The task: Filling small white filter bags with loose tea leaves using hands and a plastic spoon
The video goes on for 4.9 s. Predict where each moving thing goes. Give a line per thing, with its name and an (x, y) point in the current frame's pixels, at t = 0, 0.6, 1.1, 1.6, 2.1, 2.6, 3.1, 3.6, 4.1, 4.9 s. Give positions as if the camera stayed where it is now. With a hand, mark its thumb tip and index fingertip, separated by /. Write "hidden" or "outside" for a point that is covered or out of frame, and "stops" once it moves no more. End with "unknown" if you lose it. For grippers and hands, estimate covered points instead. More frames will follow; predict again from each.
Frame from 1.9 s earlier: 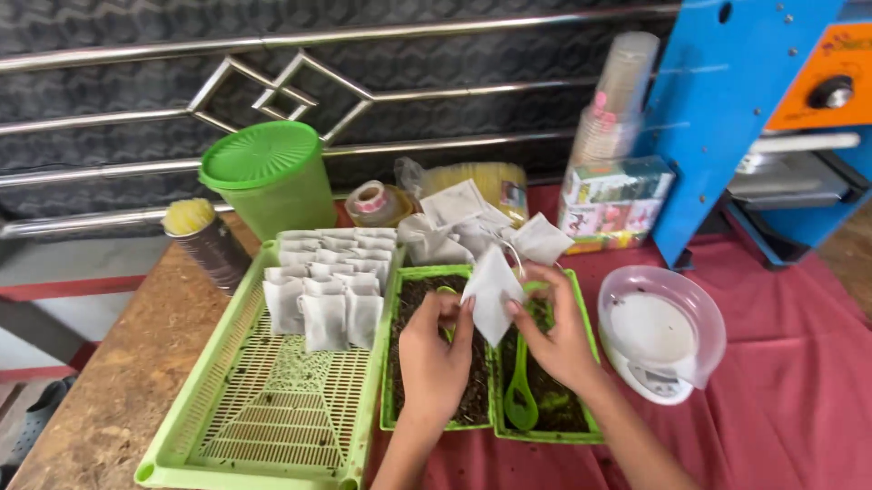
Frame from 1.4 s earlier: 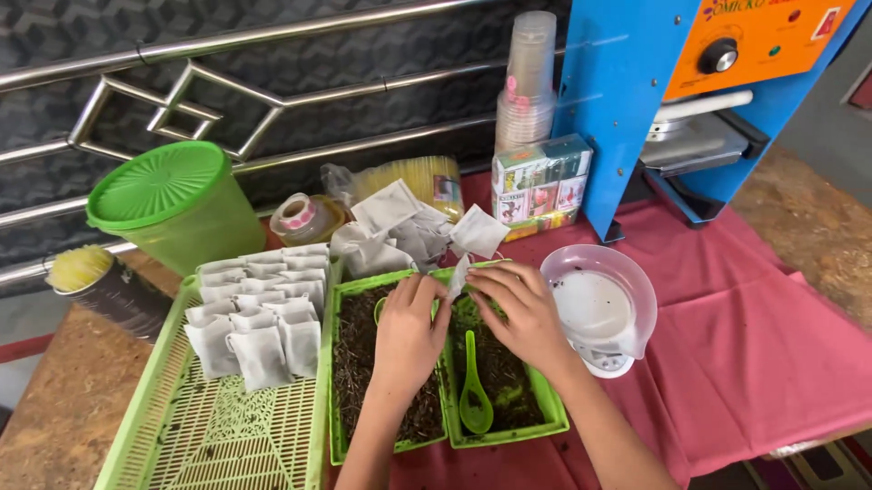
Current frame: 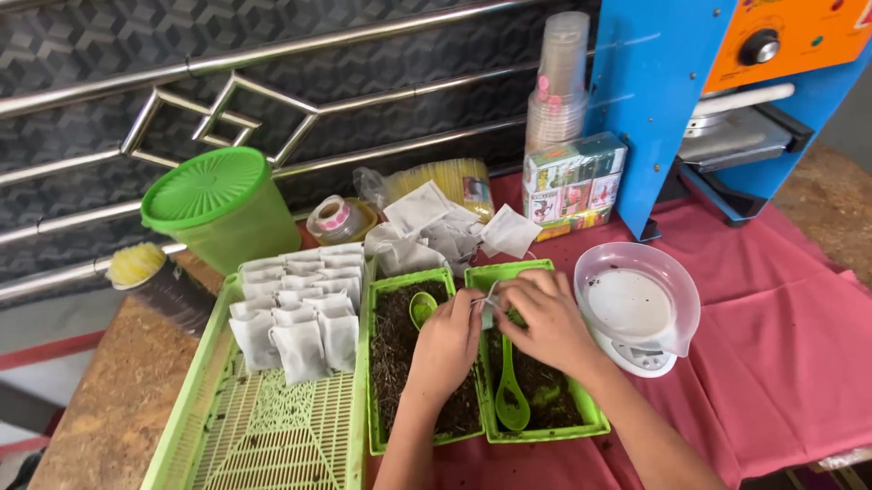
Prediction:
white filter bag: (489, 309) (489, 303) (494, 314) (487, 310) (489, 301) (485, 300) (478, 300) (478, 302) (421, 287) (381, 287)
left hand: (477, 308)/(482, 301) (486, 312)/(486, 308) (480, 306)/(497, 294) (468, 308)/(482, 284) (457, 300)/(462, 289) (470, 302)/(468, 296) (451, 297)/(450, 289) (457, 300)/(462, 289) (396, 288)/(400, 284) (359, 295)/(358, 294)
right hand: (499, 314)/(508, 313) (502, 329)/(511, 325) (508, 311)/(509, 269) (504, 314)/(497, 283) (501, 305)/(520, 260) (494, 312)/(494, 299) (501, 299)/(501, 297) (498, 299)/(491, 296) (509, 303)/(520, 275) (440, 364)/(421, 365)

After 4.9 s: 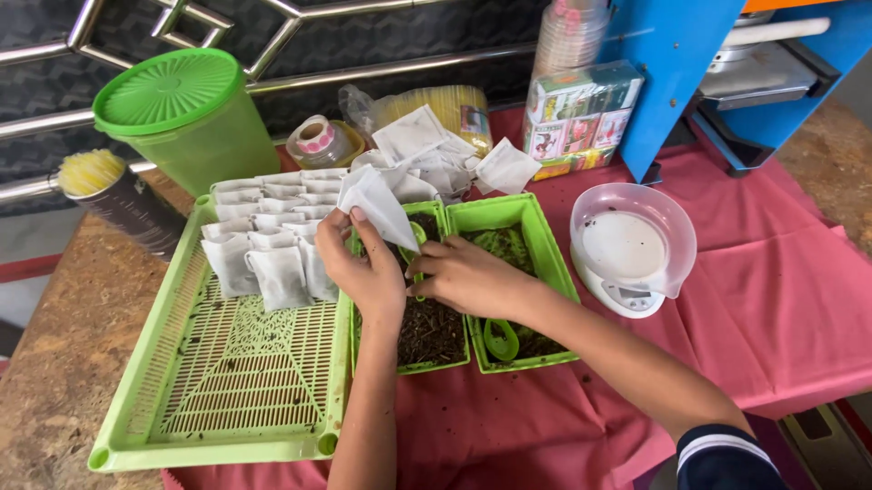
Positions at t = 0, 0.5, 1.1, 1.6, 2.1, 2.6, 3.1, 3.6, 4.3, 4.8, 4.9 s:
white filter bag: (376, 208) (370, 204) (364, 210) (377, 212) (388, 214) (415, 215) (476, 248) (480, 253) (467, 251) stops
green plastic spoon: (416, 252) (411, 219) (410, 210) (403, 232) (413, 235) (472, 230) (538, 222) (543, 223) (521, 226) stops
left hand: (352, 215)/(351, 214) (339, 216)/(344, 220) (339, 213)/(337, 209) (364, 217)/(362, 207) (374, 214)/(370, 204) (401, 219)/(402, 204) (468, 242)/(477, 236) (478, 247)/(482, 241) (490, 258)/(480, 211) (478, 265)/(479, 205) (476, 264)/(479, 205)
right hand: (435, 295)/(414, 295) (418, 229)/(404, 212) (415, 194)/(411, 183) (402, 216)/(402, 210) (411, 214)/(411, 212) (485, 190)/(482, 190) (549, 186)/(551, 187) (559, 188)/(560, 188) (540, 198)/(544, 198) stops

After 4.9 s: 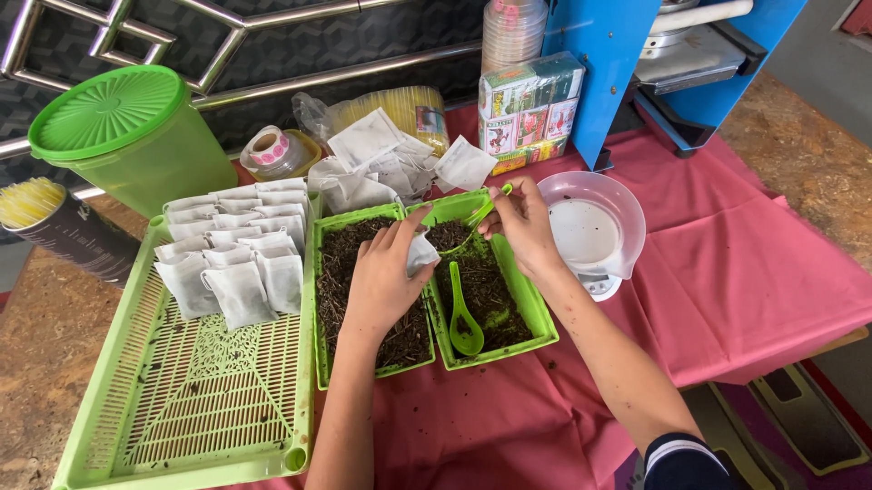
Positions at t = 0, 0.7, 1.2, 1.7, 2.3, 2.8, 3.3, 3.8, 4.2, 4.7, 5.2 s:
white filter bag: (421, 253) (422, 256) (419, 258) (414, 254) (416, 253) (420, 249) (415, 254) (401, 243) (351, 235) (338, 234) (344, 234)
green plastic spoon: (467, 223) (464, 225) (462, 229) (453, 229) (451, 228) (460, 219) (437, 236) (457, 209) (424, 224) (379, 227) (379, 236)
left hand: (431, 263)/(428, 205) (436, 264)/(432, 210) (426, 272)/(413, 236) (417, 261)/(407, 236) (420, 261)/(408, 230) (437, 261)/(419, 212) (426, 255)/(412, 218) (421, 245)/(396, 210) (367, 221)/(335, 197) (354, 215)/(321, 197) (358, 220)/(327, 199)
right hand: (495, 191)/(500, 188) (491, 194)/(494, 191) (488, 197)/(492, 197) (466, 210)/(461, 210) (459, 221)/(457, 210) (467, 217)/(466, 206) (447, 245)/(445, 236) (482, 208)/(483, 193) (437, 223)/(426, 207) (382, 223)/(369, 219) (378, 231)/(380, 237)

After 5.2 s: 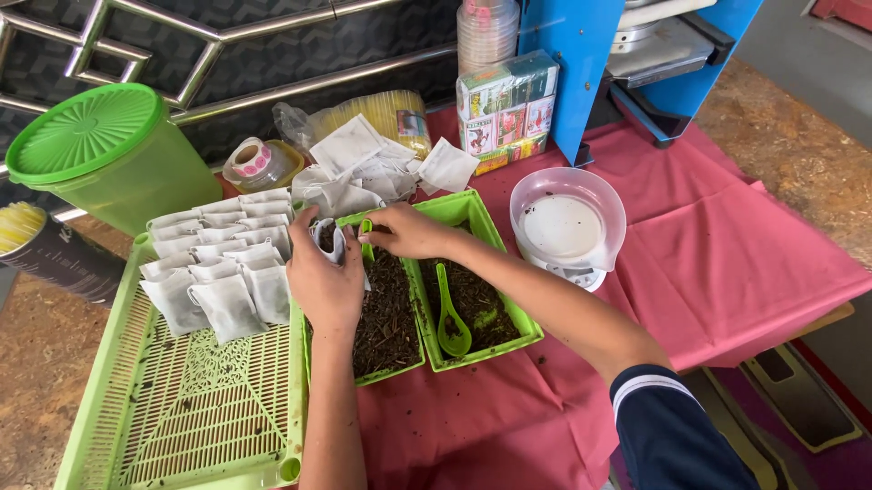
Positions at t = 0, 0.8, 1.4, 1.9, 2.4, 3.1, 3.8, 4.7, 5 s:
white filter bag: (330, 242) (339, 244) (365, 245) (399, 251) (401, 257) (386, 244) (364, 244) (422, 235) (416, 238)
green plastic spoon: (367, 242) (373, 235) (423, 219) (456, 209) (441, 215) (446, 202) (410, 247) (364, 248) (364, 248)
left hand: (344, 227)/(310, 208) (357, 231)/(318, 204) (389, 236)/(347, 199) (415, 263)/(387, 211) (406, 269)/(394, 220) (399, 253)/(370, 204) (376, 246)/(341, 201) (428, 251)/(409, 227) (413, 242)/(397, 244)
right hand: (366, 237)/(368, 243) (375, 227)/(374, 233) (434, 198)/(431, 206) (479, 188)/(475, 195) (451, 215)/(442, 208) (473, 191)/(465, 182) (392, 237)/(376, 226) (440, 242)/(431, 241) (437, 241)/(425, 224)

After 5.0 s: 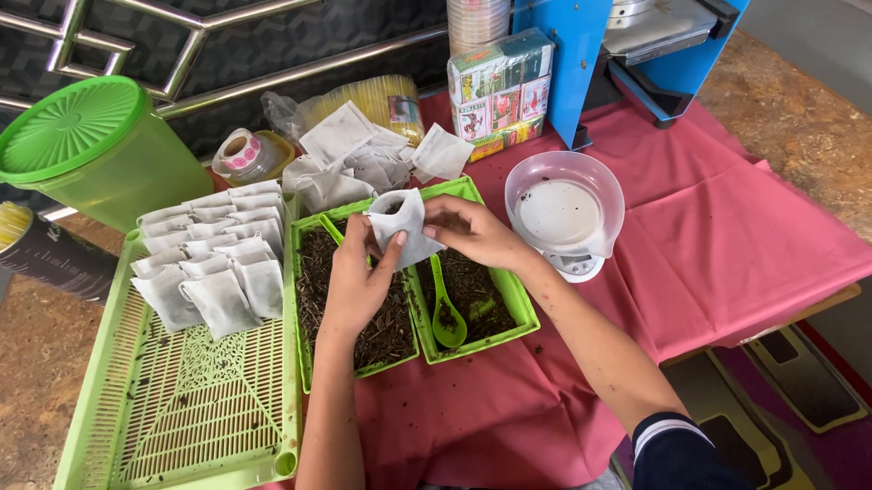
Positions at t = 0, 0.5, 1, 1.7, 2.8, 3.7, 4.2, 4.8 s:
white filter bag: (403, 229) (408, 231) (406, 217) (407, 230) (401, 220) (381, 208) (392, 208) (390, 209)
left hand: (399, 233)/(383, 235) (388, 231)/(388, 234) (370, 227)/(373, 227) (383, 236)/(383, 234) (365, 232)/(369, 231) (383, 237)/(377, 221) (393, 238)/(381, 230) (392, 233)/(382, 226)
right hand: (425, 232)/(413, 215) (426, 224)/(417, 220) (437, 212)/(424, 206) (429, 221)/(416, 213) (434, 213)/(423, 210) (573, 263)/(560, 249) (575, 286)/(581, 264) (576, 288)/(587, 281)

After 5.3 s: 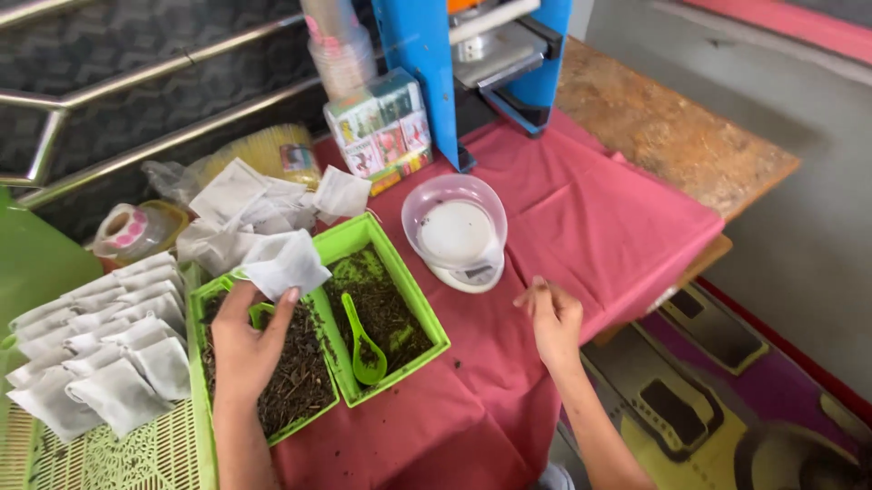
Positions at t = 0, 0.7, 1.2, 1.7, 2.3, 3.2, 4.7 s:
white filter bag: (285, 264) (283, 273) (434, 234) (429, 196) (429, 196) (429, 196) (438, 127)
left hand: (292, 293)/(281, 277) (287, 298)/(273, 289) (430, 237)/(423, 240) (389, 185)/(389, 177) (361, 195)/(377, 197) (383, 186)/(382, 193) (396, 214)/(387, 182)
right hand: (540, 279)/(533, 317) (539, 282)/(517, 312) (445, 235)/(446, 226) (466, 160)/(468, 144) (498, 167)/(500, 176) (473, 167)/(469, 173) (462, 104)/(461, 113)

